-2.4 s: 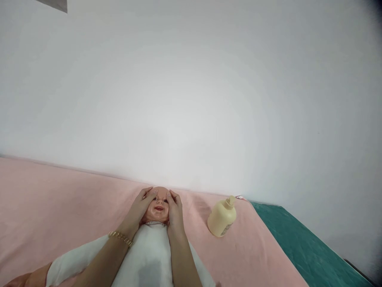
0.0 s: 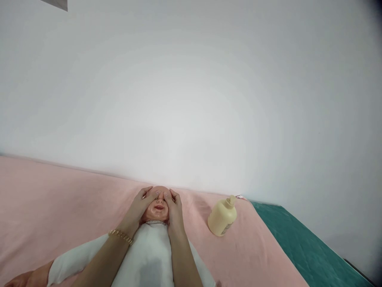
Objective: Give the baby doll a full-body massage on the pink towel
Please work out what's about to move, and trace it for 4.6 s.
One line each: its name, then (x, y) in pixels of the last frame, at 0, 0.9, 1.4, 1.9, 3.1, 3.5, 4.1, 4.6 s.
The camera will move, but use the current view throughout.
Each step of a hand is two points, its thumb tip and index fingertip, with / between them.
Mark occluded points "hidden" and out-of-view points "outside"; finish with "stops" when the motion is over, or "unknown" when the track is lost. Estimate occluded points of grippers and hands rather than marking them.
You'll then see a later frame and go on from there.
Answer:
left hand: (159, 190)/(154, 189) (155, 188)/(154, 188) (157, 188)/(155, 189) (158, 189)/(154, 188) (159, 190)/(154, 189) (158, 189)/(154, 189) (154, 190)/(154, 188) (150, 198)/(146, 191)
right hand: (166, 193)/(169, 190) (170, 197)/(169, 190) (167, 192)/(168, 190) (167, 193)/(168, 190) (165, 194)/(169, 190) (168, 193)/(168, 190) (170, 196)/(168, 189) (170, 205)/(171, 195)

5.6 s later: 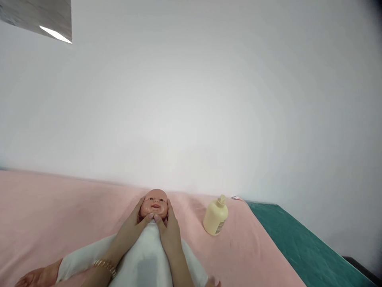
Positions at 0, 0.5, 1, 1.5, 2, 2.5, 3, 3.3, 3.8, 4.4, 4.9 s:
right hand: (156, 215)/(168, 199) (160, 212)/(168, 199) (165, 208)/(169, 199) (157, 213)/(168, 199) (162, 210)/(169, 199) (167, 207)/(169, 199) (157, 214)/(168, 199) (158, 214)/(168, 199) (165, 208)/(168, 198) (158, 212)/(168, 199) (159, 213)/(168, 199)

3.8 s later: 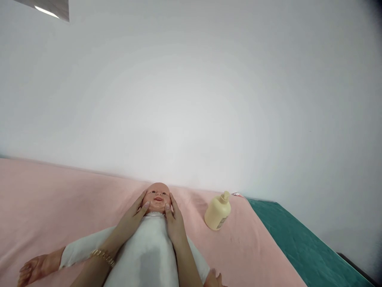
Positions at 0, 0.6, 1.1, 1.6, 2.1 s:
right hand: (168, 202)/(170, 193) (161, 206)/(170, 193) (162, 207)/(170, 193) (170, 201)/(170, 194) (161, 206)/(170, 193)

